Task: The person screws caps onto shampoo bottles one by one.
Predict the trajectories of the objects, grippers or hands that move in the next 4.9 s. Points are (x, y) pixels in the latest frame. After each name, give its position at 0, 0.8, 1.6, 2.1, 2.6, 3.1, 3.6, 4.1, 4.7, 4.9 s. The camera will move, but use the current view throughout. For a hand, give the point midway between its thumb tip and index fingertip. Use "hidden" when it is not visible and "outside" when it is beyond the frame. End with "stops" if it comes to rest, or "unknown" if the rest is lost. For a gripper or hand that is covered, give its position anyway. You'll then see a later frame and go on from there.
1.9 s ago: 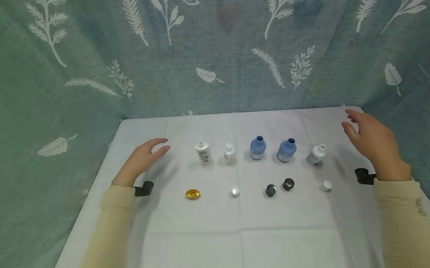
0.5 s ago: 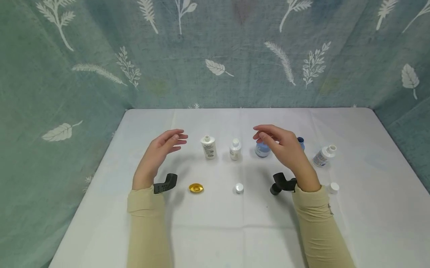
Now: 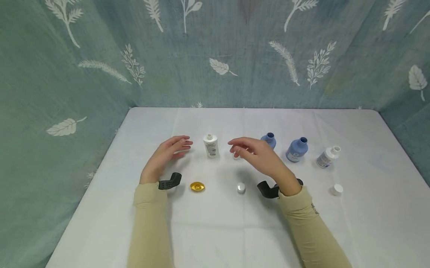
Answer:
gold oval cap: (197, 186) (197, 186) (198, 187) (201, 192) (211, 174) (208, 145) (215, 134) (208, 136) (206, 140) (205, 141)
left hand: (179, 139) (190, 138) (201, 142) (202, 143) (202, 140) (201, 143) stops
right hand: (223, 145) (194, 177) (188, 194) (192, 196) (201, 174) (198, 146) (204, 132) (201, 134) (197, 137) (197, 138)

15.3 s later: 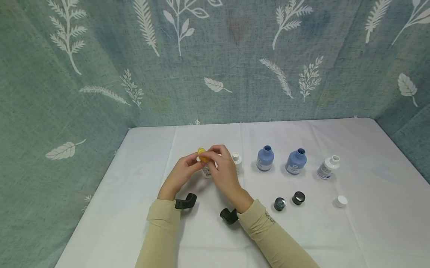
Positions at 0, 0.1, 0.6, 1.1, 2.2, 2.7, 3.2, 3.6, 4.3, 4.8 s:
right hand: (198, 157) (197, 156) (196, 156) (194, 157) (192, 157) (195, 156) (194, 157) (193, 157) (190, 158) (189, 158)

